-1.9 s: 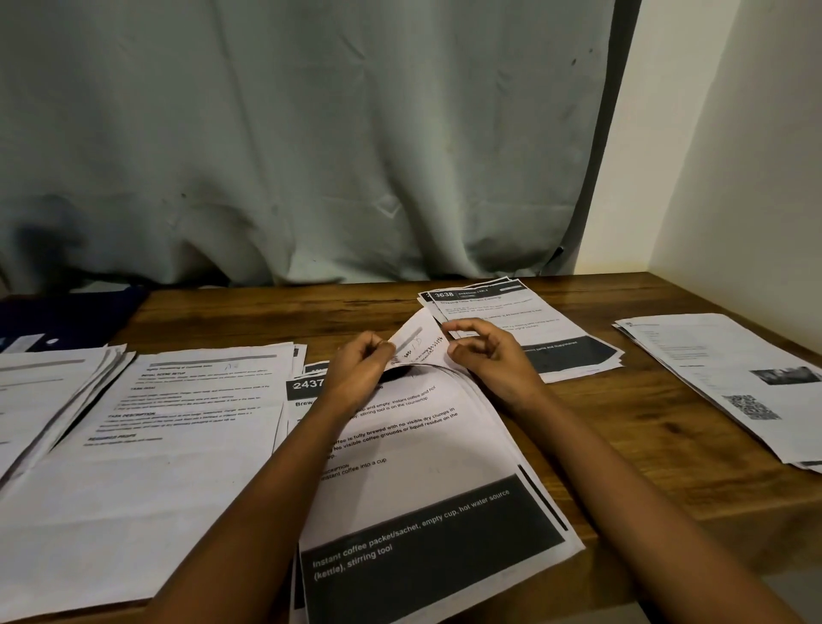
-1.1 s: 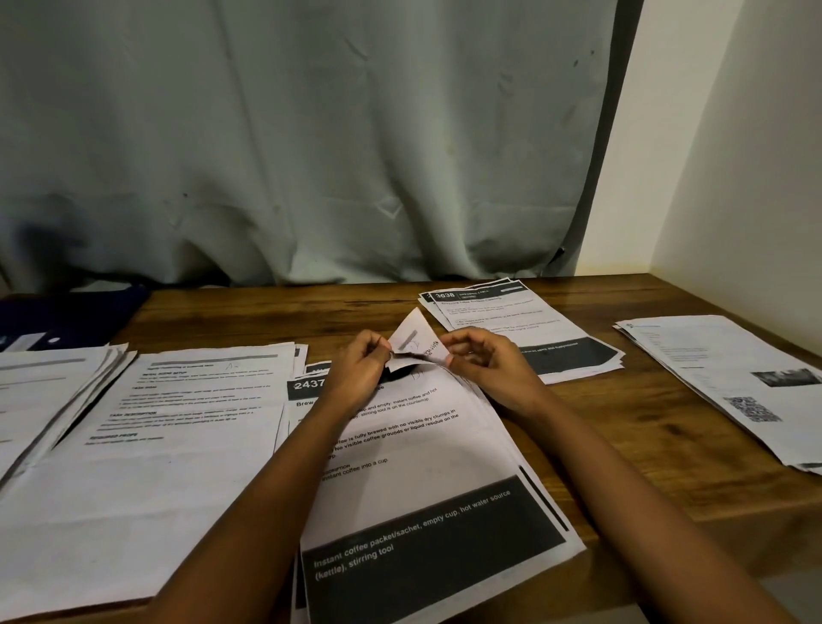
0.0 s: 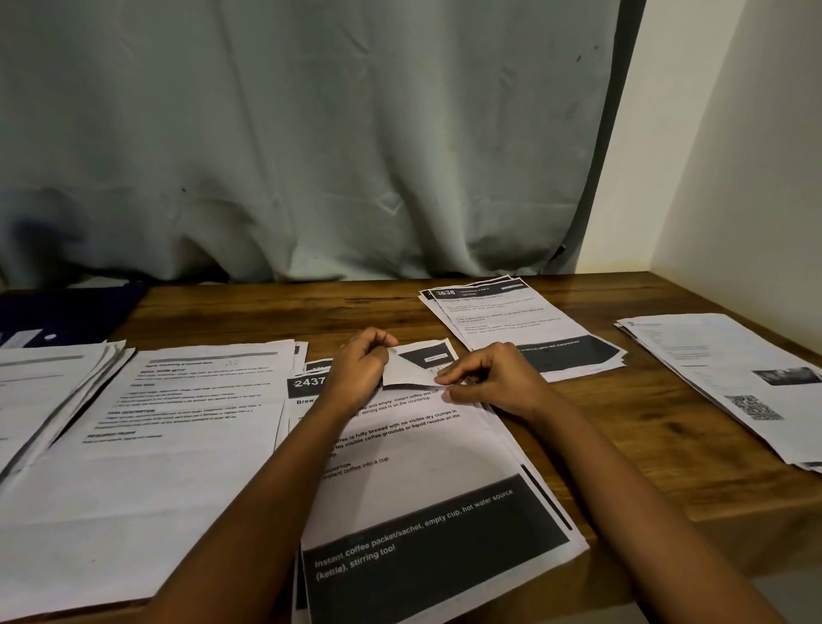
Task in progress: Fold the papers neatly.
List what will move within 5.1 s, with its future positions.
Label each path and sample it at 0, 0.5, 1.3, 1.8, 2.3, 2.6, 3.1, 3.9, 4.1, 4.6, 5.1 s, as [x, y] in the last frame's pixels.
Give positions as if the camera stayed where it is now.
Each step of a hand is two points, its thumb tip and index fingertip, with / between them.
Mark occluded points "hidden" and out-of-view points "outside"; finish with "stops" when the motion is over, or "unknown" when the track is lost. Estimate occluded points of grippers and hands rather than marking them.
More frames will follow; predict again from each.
stack of printed papers with black bands, numbered 2437: [414, 464] [413, 463] [414, 462] [413, 462] [414, 462] [413, 460] [413, 461] [413, 452] [411, 449] [425, 428] [420, 263]
left hand: [381, 349]/[399, 344] [389, 339]/[400, 343] [385, 346]/[399, 332] [393, 334]/[399, 328] [393, 334]/[400, 334] [393, 326]/[405, 334] [372, 307]/[397, 340] [396, 451]/[334, 383] [408, 468]/[353, 408] [408, 436]/[346, 383] [339, 254]/[331, 237]
right hand: [442, 393]/[435, 379] [445, 366]/[437, 356] [453, 344]/[451, 333] [445, 358]/[444, 358] [450, 359]/[450, 355] [437, 380]/[441, 363] [442, 387]/[434, 369] [483, 385]/[497, 391] [471, 404]/[494, 392] [466, 397]/[472, 379] [491, 256]/[489, 245]

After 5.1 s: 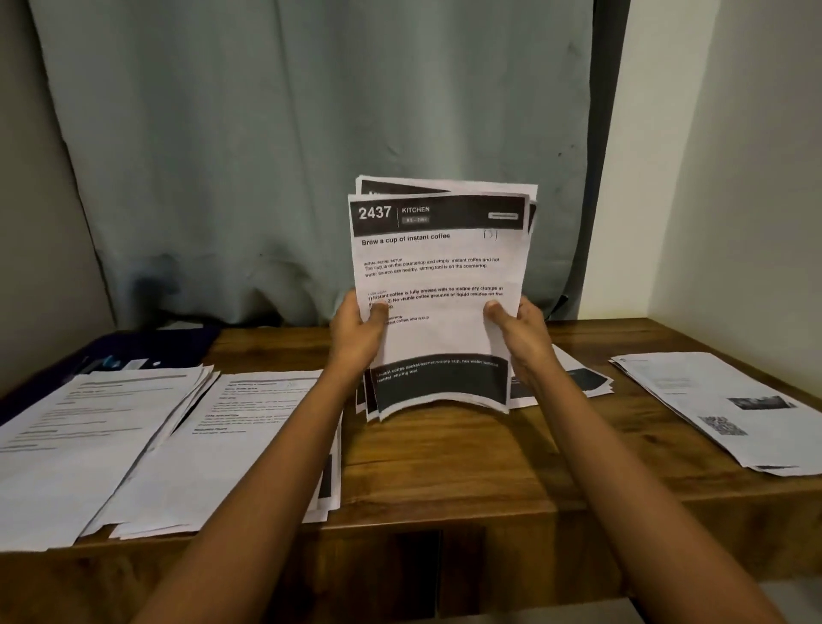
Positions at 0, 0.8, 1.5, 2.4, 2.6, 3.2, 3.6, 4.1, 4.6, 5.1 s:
stack of printed papers with black bands, numbered 2437: [438, 304] [426, 315] [417, 320] [413, 323] [411, 321] [432, 421] [436, 435] [429, 441] stops
left hand: [382, 297]/[376, 286] [369, 286]/[360, 283] [373, 301]/[354, 289] [353, 227]/[350, 216] [348, 226]/[349, 218] [365, 341]/[363, 334] [359, 361]/[366, 357] [363, 367]/[375, 358] [371, 366]/[375, 358] [366, 371]/[370, 360]
right hand: [488, 299]/[488, 292] [490, 310]/[485, 304] [472, 320]/[471, 310] [476, 274]/[473, 262] [475, 272]/[470, 262] [474, 365]/[469, 353] [473, 369]/[478, 353] [379, 364]/[373, 351] [383, 368]/[384, 366] [385, 366]/[384, 361]

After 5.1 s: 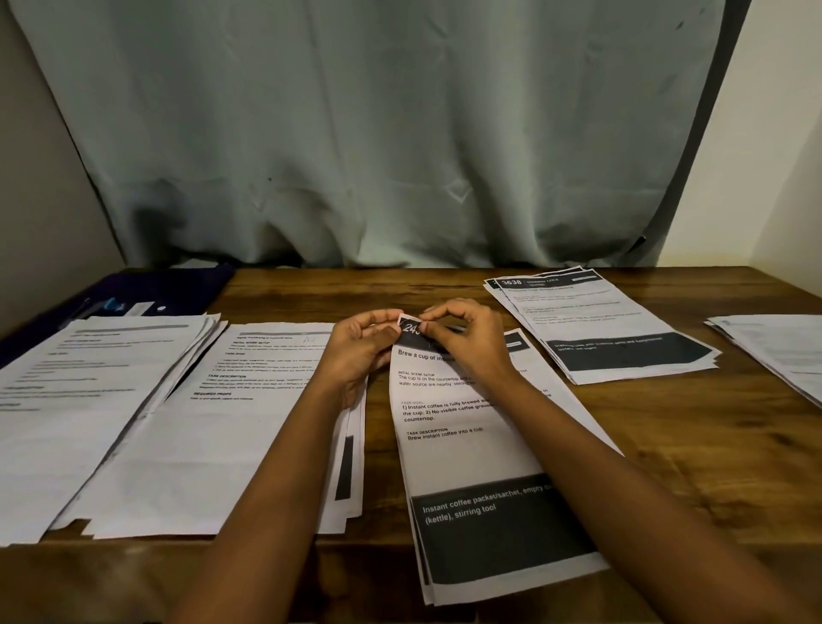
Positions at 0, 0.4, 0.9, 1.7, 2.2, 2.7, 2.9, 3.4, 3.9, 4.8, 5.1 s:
left hand: [397, 330]/[402, 316] [396, 329]/[386, 304] [393, 317]/[395, 310] [407, 347]/[395, 322] [401, 327]/[403, 328] [405, 326]/[411, 325] [405, 325]/[411, 325] [374, 321]/[376, 325] [393, 351]/[384, 339] [404, 322]/[405, 313] [399, 322]/[397, 311]
right hand: [421, 325]/[421, 319] [430, 322]/[431, 319] [428, 321]/[428, 314] [426, 322]/[430, 311] [427, 319]/[424, 311] [420, 322]/[415, 304] [417, 322]/[409, 304] [416, 334]/[411, 329] [422, 330]/[418, 326] stops

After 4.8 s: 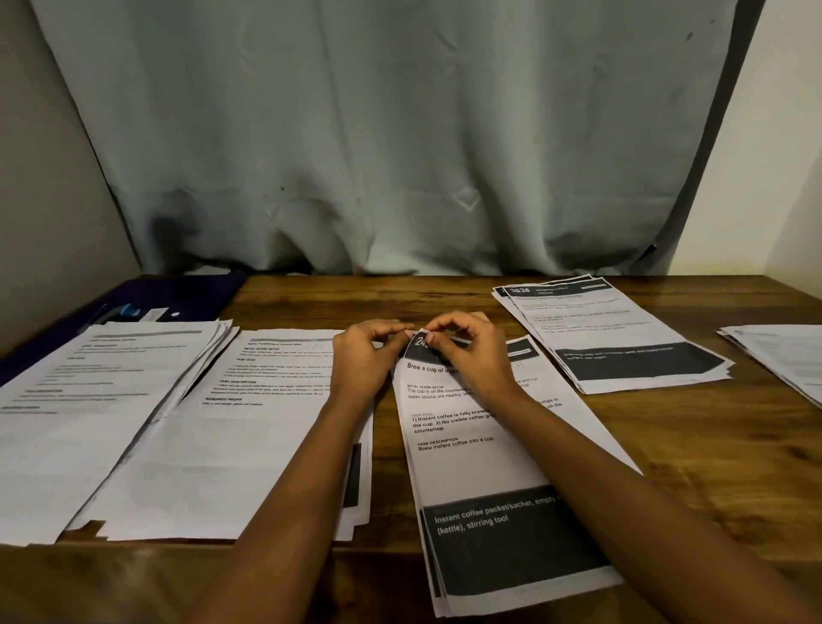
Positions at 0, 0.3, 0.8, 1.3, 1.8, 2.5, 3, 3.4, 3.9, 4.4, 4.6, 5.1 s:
left hand: [412, 330]/[413, 321] [408, 330]/[406, 319] [408, 330]/[414, 323] [412, 331]/[418, 325] [405, 328]/[408, 321] [380, 336]/[392, 337] [405, 356]/[401, 347] [399, 327]/[410, 331] [408, 330]/[413, 331] [410, 330]/[413, 334] [383, 325]/[389, 325] [408, 360]/[400, 352]
right hand: [427, 334]/[425, 330] [428, 333]/[426, 329] [432, 329]/[431, 321] [430, 331]/[421, 320] [421, 333]/[413, 315] [427, 335]/[424, 328] [433, 328]/[431, 317] [424, 335]/[419, 324] [423, 333]/[418, 321] [422, 333]/[417, 328] [429, 333]/[426, 326] [437, 327]/[434, 319]

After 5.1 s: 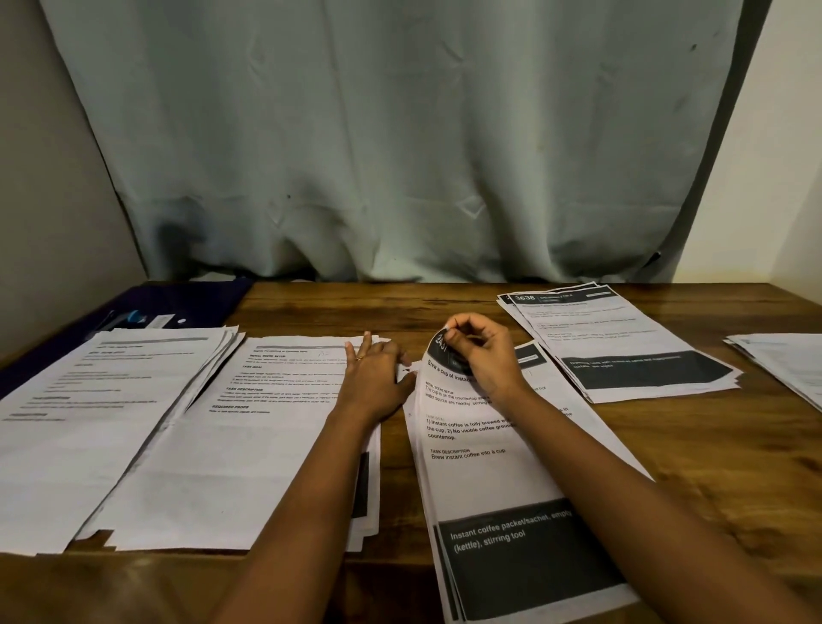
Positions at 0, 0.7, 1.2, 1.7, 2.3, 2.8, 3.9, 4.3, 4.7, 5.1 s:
stack of printed papers with black bands, numbered 2437: [501, 444] [501, 443] [499, 443] [500, 443] [498, 444] [506, 399] [499, 289] [501, 290] [492, 290] [488, 291]
left hand: [415, 369]/[407, 360] [416, 364]/[408, 346] [418, 352]/[416, 340] [421, 340]/[425, 332] [416, 332]/[418, 331] [414, 246]/[416, 248] [384, 143]/[385, 143] [410, 241]/[420, 243] [410, 319]/[412, 305] [408, 313]/[413, 304]
right hand: [444, 335]/[441, 328] [445, 334]/[442, 327] [436, 336]/[429, 329] [430, 335]/[426, 327] [428, 332]/[422, 321] [460, 251]/[455, 249] [587, 246]/[572, 232] [589, 251]/[576, 238] [583, 251]/[568, 240] [565, 301]/[547, 294]

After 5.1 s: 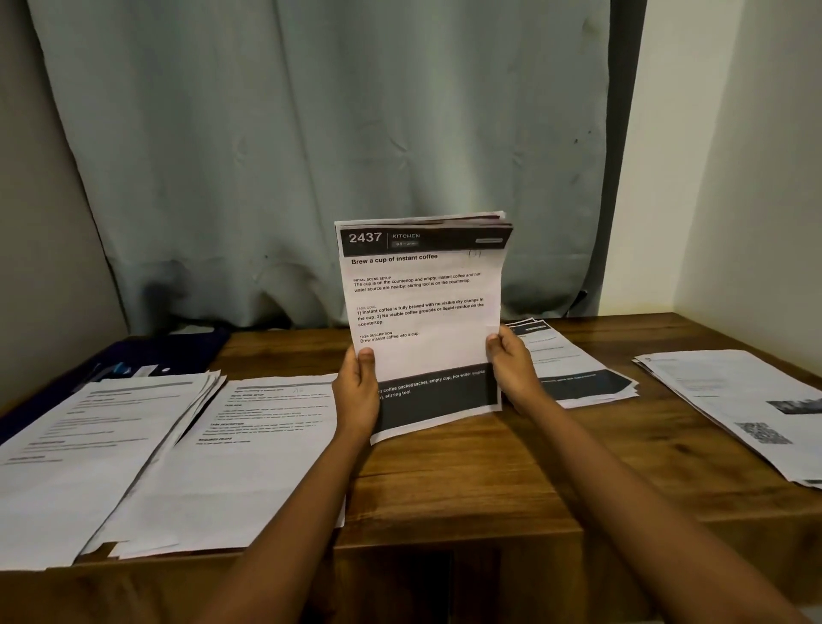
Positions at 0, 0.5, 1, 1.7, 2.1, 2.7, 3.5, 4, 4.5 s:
stack of printed papers with black bands, numbered 2437: [426, 327] [427, 374] [428, 387] [426, 385] [425, 387] [417, 392] [404, 394] stops
white sheet with printed text: [238, 448] [238, 448] [238, 448] [238, 448] [238, 448] [238, 448] [238, 448] [237, 452] [283, 418]
left hand: [366, 347]/[371, 341] [375, 376]/[368, 378] [382, 394]/[375, 384] [408, 388]/[395, 370] [415, 423]/[396, 395] [350, 473]/[326, 417] [278, 539]/[291, 481] [245, 492]/[255, 491] [258, 516]/[268, 442]
right hand: [490, 332]/[478, 328] [481, 372]/[483, 368] [480, 380]/[488, 370] [463, 364]/[471, 347] [425, 412]/[425, 389] [403, 396]/[407, 365] [305, 466]/[321, 433] [305, 420]/[330, 404] [335, 432]/[348, 392]

